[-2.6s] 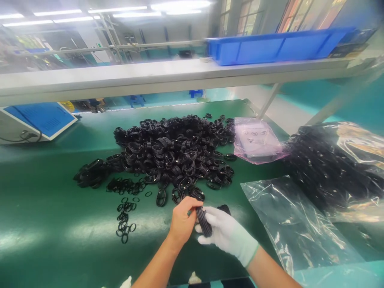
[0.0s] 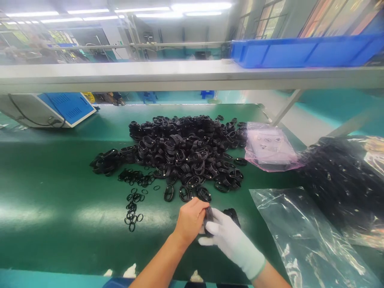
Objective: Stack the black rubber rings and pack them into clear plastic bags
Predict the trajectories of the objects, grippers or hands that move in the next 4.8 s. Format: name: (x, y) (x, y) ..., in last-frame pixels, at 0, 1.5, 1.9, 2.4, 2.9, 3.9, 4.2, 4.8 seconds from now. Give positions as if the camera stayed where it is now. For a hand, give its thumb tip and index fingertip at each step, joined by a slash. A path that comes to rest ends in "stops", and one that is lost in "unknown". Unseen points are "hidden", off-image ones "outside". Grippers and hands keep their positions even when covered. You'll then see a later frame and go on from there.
black coiled ring: (204, 194) (204, 194) (204, 194) (204, 194) (204, 194) (210, 201) (210, 202) (208, 207)
left hand: (201, 208)/(210, 206) (206, 242)/(209, 212) (225, 235)/(222, 205) (228, 236)/(226, 205) (229, 233)/(228, 206) (210, 208)/(212, 194) (210, 208)/(213, 195) (213, 214)/(208, 208)
right hand: (213, 223)/(203, 211) (229, 218)/(232, 208) (230, 220)/(234, 205) (228, 220)/(234, 206) (234, 218)/(235, 207) (227, 221)/(235, 206) stops

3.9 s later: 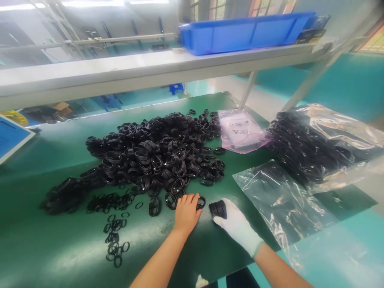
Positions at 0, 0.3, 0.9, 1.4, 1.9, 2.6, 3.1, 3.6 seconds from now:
stack of black coiled rings: (218, 210) (218, 210) (218, 211) (216, 212) (215, 214) (211, 215) stops
left hand: (200, 211)/(200, 195) (200, 211)/(200, 196) (205, 215)/(199, 211) (214, 224)/(209, 213) (212, 233)/(207, 206) (204, 211)/(201, 218) (205, 218)/(203, 212) (208, 233)/(203, 204)
right hand: (219, 218)/(224, 199) (218, 217)/(223, 199) (219, 218)/(223, 201) (216, 216)/(222, 202) (215, 218)/(224, 202) (214, 218)/(222, 202) (209, 219)/(224, 200) (219, 204)/(225, 200)

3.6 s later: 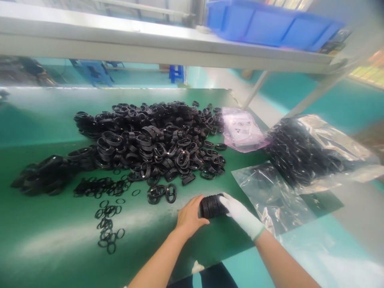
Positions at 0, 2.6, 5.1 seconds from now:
stack of black coiled rings: (213, 206) (365, 262) hidden
clear plastic bag: (271, 200) (291, 201) (288, 193)
left hand: (208, 222)/(204, 195) (313, 233)/(311, 233) (274, 184)/(273, 183)
right hand: (221, 197)/(224, 193) outside/(335, 241) unknown

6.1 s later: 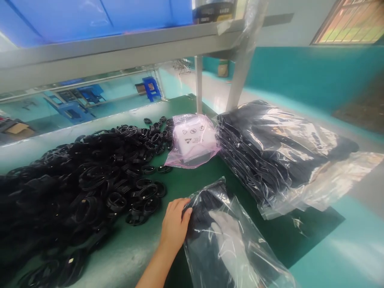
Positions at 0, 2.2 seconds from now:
stack of black coiled rings: (201, 212) (191, 214)
clear plastic bag: (231, 244) (221, 257)
left hand: (189, 205)/(192, 196) (179, 276)/(184, 280)
right hand: (213, 222)/(211, 213) (209, 231)/(207, 222)

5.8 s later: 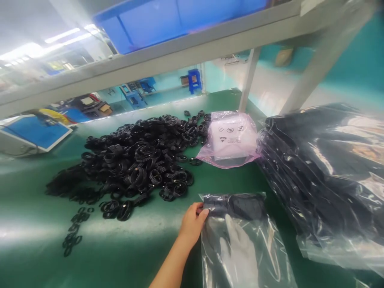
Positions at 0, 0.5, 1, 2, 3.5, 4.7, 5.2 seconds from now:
clear plastic bag: (243, 244) (247, 261) stops
stack of black coiled rings: hidden (175, 192) (159, 230) (137, 237) (144, 239) (142, 240) (140, 238)
left hand: (206, 211)/(205, 207) (171, 198)/(176, 192) (143, 251)/(153, 238) (135, 261)/(143, 221) (138, 261)/(145, 226) (137, 259)/(141, 226) (111, 209)/(104, 206)

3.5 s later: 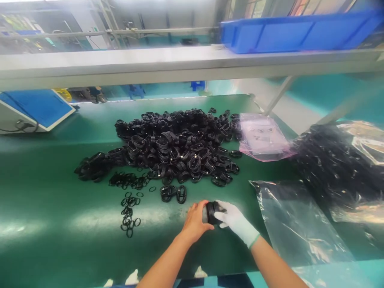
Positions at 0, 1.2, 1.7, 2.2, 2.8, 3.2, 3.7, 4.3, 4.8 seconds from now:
stack of black coiled rings: (213, 213) (210, 214) (208, 213) (206, 214) (207, 214) (206, 210) (204, 212) stops
black coiled ring: (167, 194) (167, 194) (167, 194) (167, 194) (167, 194) (166, 188) (183, 213) hidden hidden
left hand: (211, 231)/(207, 203) (208, 230)/(202, 203) (173, 189)/(160, 187) (199, 234)/(201, 206) (200, 233)/(200, 205) (167, 200)/(173, 189) (177, 227)/(185, 212) (193, 235)/(194, 207) (196, 236)/(194, 207)
right hand: (215, 214)/(215, 202) (212, 214)/(212, 210) (208, 217)/(210, 212) (208, 216)/(211, 209) (207, 216)/(214, 203) (201, 218)/(211, 208) (201, 218)/(213, 206) (203, 218)/(212, 206) (200, 219)/(216, 202)

